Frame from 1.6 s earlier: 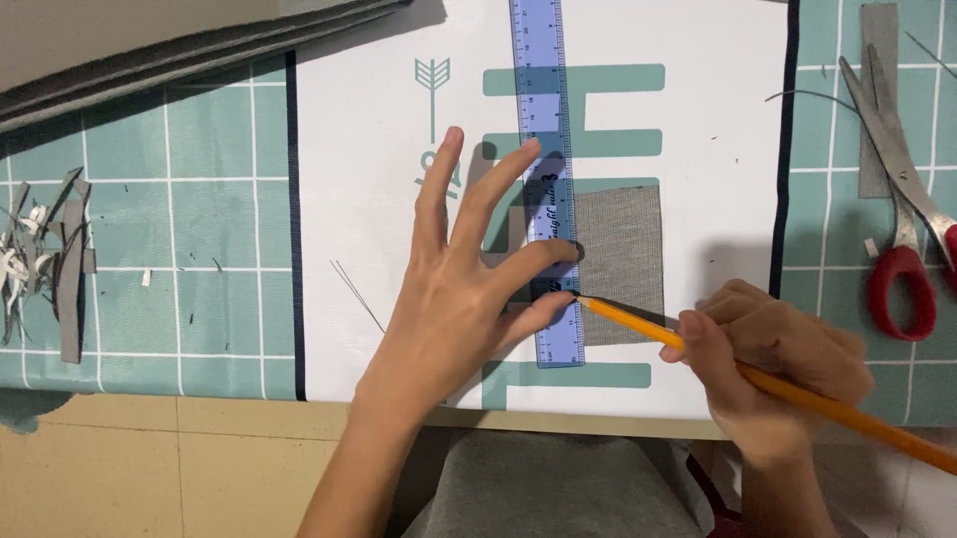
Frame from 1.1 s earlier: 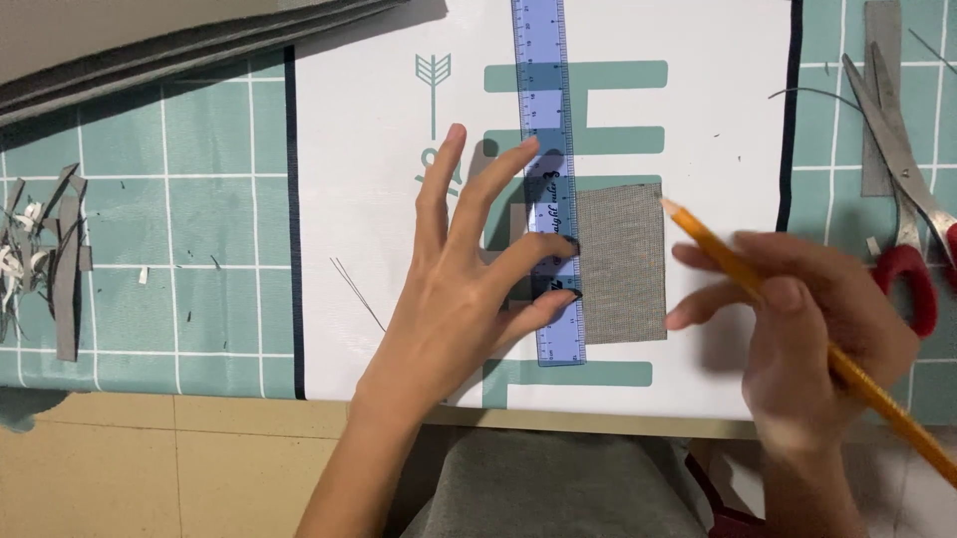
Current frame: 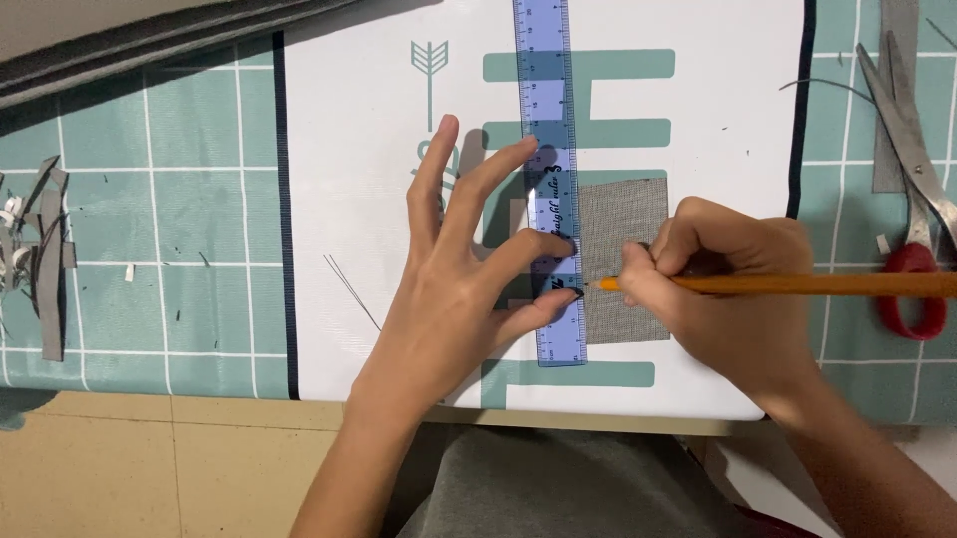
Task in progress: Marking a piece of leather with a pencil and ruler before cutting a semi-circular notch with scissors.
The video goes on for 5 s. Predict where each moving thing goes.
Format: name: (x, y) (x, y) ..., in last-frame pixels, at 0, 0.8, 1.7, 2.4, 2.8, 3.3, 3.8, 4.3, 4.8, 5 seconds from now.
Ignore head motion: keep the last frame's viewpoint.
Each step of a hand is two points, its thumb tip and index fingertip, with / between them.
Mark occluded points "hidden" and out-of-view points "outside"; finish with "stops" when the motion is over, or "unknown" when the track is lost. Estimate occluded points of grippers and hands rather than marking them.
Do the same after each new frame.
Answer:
yellow pencil: (792, 284) (793, 282) (796, 281) (797, 281) (793, 284) (788, 283) (791, 281) (792, 280) (795, 279) (805, 309)
blue transparent ruler: (550, 164) (552, 164) (552, 163) (552, 164) (551, 164) (551, 164) (551, 164) (551, 163) (552, 163) (536, 150)
left hand: (581, 283)/(557, 256) (582, 286)/(559, 258) (582, 286)/(560, 259) (582, 284)/(560, 259) (580, 285)/(559, 258) (582, 285)/(560, 257) (581, 285)/(560, 257) (581, 285)/(559, 258) (584, 285)/(561, 258) (553, 268)/(551, 234)
right hand: (628, 247)/(683, 293) (629, 249)/(681, 292) (629, 248)/(676, 293) (632, 244)/(680, 293) (628, 233)/(677, 275) (622, 230)/(665, 271) (620, 229)/(667, 274) (625, 226)/(667, 275) (633, 246)/(681, 291) (671, 263)/(669, 245)

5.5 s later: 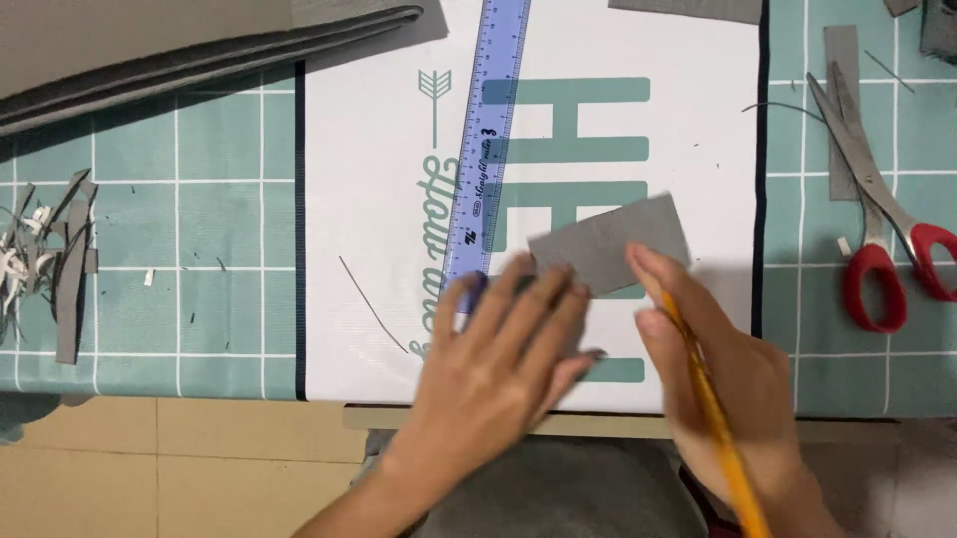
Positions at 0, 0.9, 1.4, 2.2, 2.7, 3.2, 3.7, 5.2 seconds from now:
yellow pencil: (710, 411) (793, 202) (782, 204) (788, 199) (803, 230) (805, 215) (808, 210) (816, 237)
left hand: (600, 354)/(582, 294) (649, 362)/(614, 280) (644, 352)/(615, 278) (643, 348)/(616, 277) (645, 341)/(620, 272) (641, 332)/(615, 268) (640, 333)/(615, 269) (615, 310)/(600, 261)
right hand: (656, 312)/(637, 257) (619, 185)/(669, 223) (622, 187)/(669, 226) (630, 187)/(678, 220) (663, 193)/(686, 208) (650, 194)/(691, 235) (651, 199)/(700, 234) (658, 218)/(703, 252)

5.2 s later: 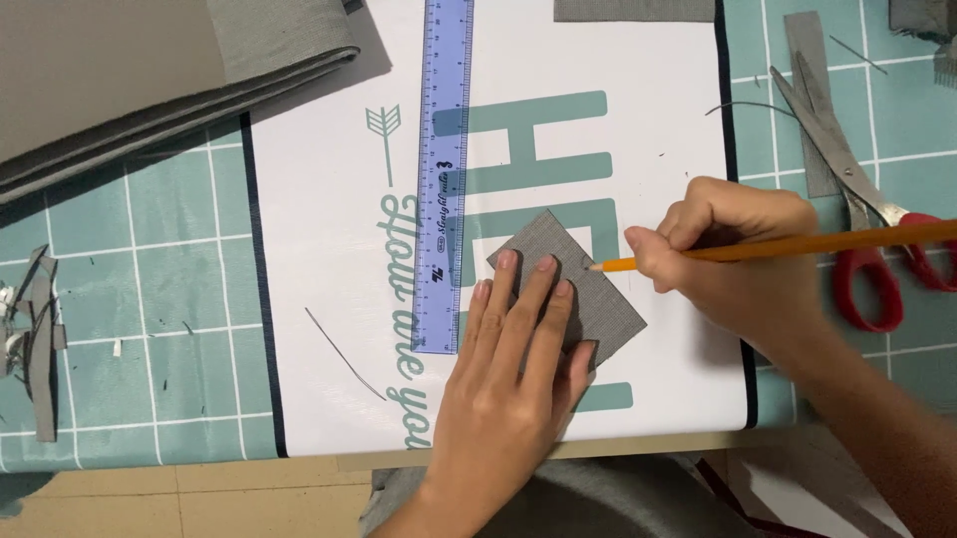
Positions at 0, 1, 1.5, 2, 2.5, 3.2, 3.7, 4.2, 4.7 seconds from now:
left hand: (589, 341)/(567, 292) (561, 344)/(571, 288) (561, 338)/(564, 298) stops
right hand: (626, 236)/(675, 270) (660, 207)/(696, 258) (622, 242)/(668, 276) (624, 251)/(677, 281) (620, 250)/(673, 280) (623, 253)/(671, 283) (630, 237)/(683, 268) (622, 249)/(675, 277) (639, 243)/(695, 277)

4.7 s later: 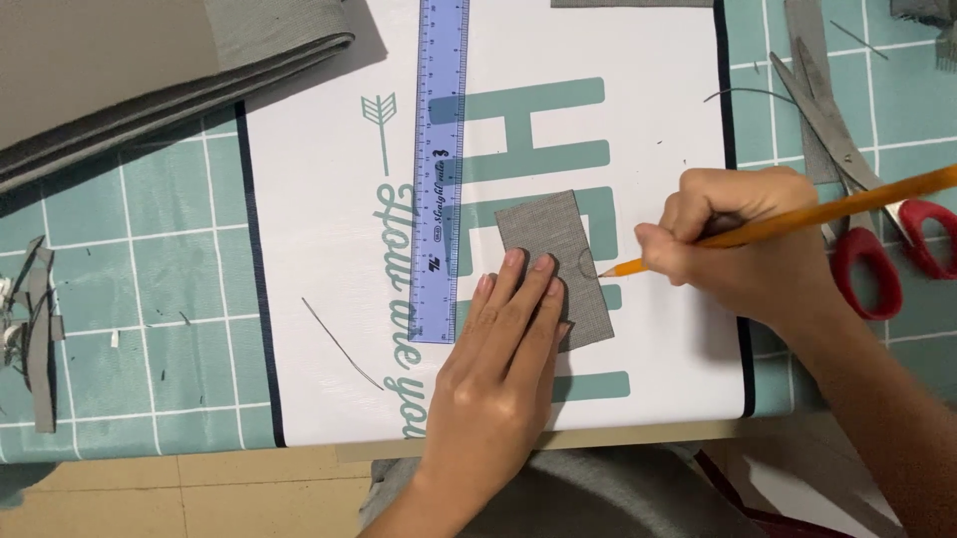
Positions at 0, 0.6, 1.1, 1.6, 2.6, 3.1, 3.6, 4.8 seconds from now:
yellow pencil: (792, 221) (786, 241) (759, 177) (758, 172) (789, 205) (788, 199) stops
small gray leather rectangle: (555, 273) (556, 265) (558, 260) (560, 260) (563, 271) (564, 270) (565, 272) (571, 257)
left hand: (555, 324)/(561, 287) (612, 354)/(573, 292) (627, 354)/(586, 279) (625, 353)/(585, 280) (602, 349)/(576, 313) (606, 350)/(578, 316) (606, 351)/(579, 314) (648, 350)/(600, 275)
right hand: (635, 232)/(691, 265) (616, 207)/(653, 207) (570, 186)/(621, 214) (571, 195)/(626, 220) (610, 194)/(660, 233) (604, 207)/(657, 237) (611, 212)/(669, 240) (599, 179)/(637, 221)

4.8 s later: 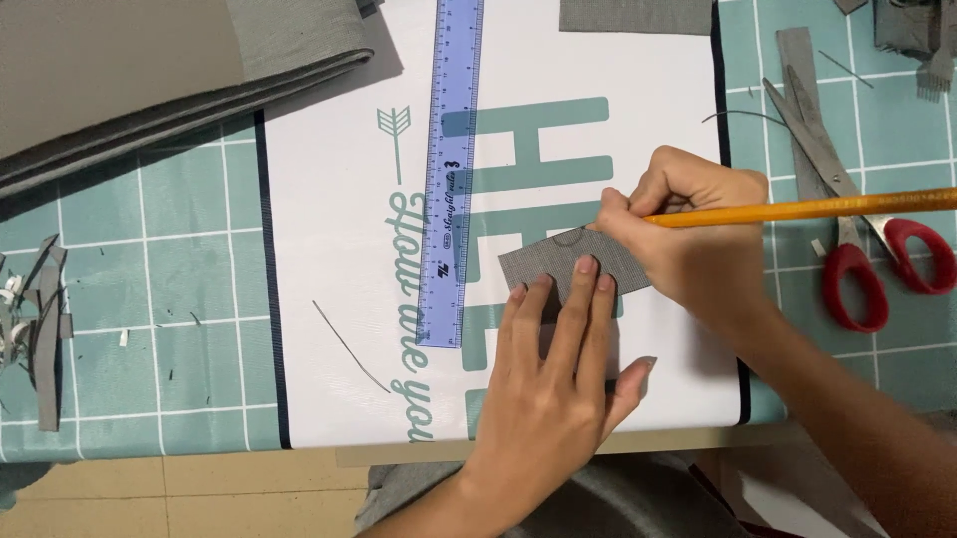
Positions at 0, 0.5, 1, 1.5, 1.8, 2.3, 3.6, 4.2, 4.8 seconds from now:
yellow pencil: (785, 211) (781, 211) (781, 213) (776, 214) (777, 213) (778, 211) (753, 177) (763, 172) (769, 185)
right hand: (604, 191)/(640, 231) (608, 197)/(641, 234) (608, 204)/(643, 239) (601, 206)/(636, 242) (610, 203)/(644, 240) (610, 199)/(646, 235) (567, 201)/(613, 231) (581, 207)/(628, 233) (581, 208)/(637, 236)

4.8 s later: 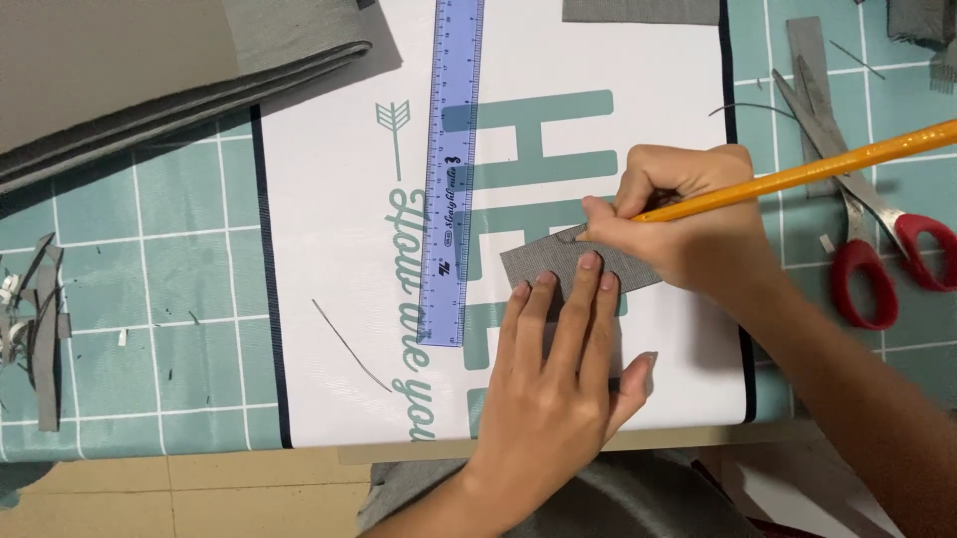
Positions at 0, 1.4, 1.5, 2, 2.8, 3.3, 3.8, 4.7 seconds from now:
yellow pencil: (778, 181) (779, 186) (782, 188) (783, 186) (768, 198) (768, 192) (748, 214) (748, 240)
small gray leather rectangle: (580, 260) (581, 260) (581, 260) (582, 260) (580, 260) (580, 260) (573, 285) (583, 329)
left hand: (652, 352)/(609, 280) (651, 351)/(607, 280) (650, 351)/(607, 281) (651, 350)/(608, 280) (651, 351)/(607, 281) (650, 352)/(606, 280) (605, 330)/(582, 313) (573, 312)/(508, 240)
right hand: (584, 205)/(641, 233) (612, 190)/(654, 222) (610, 186)/(652, 223) (613, 187)/(655, 223) (570, 209)/(623, 231) (572, 211)/(625, 235) (711, 126)/(700, 125) (909, 289)/(945, 189)

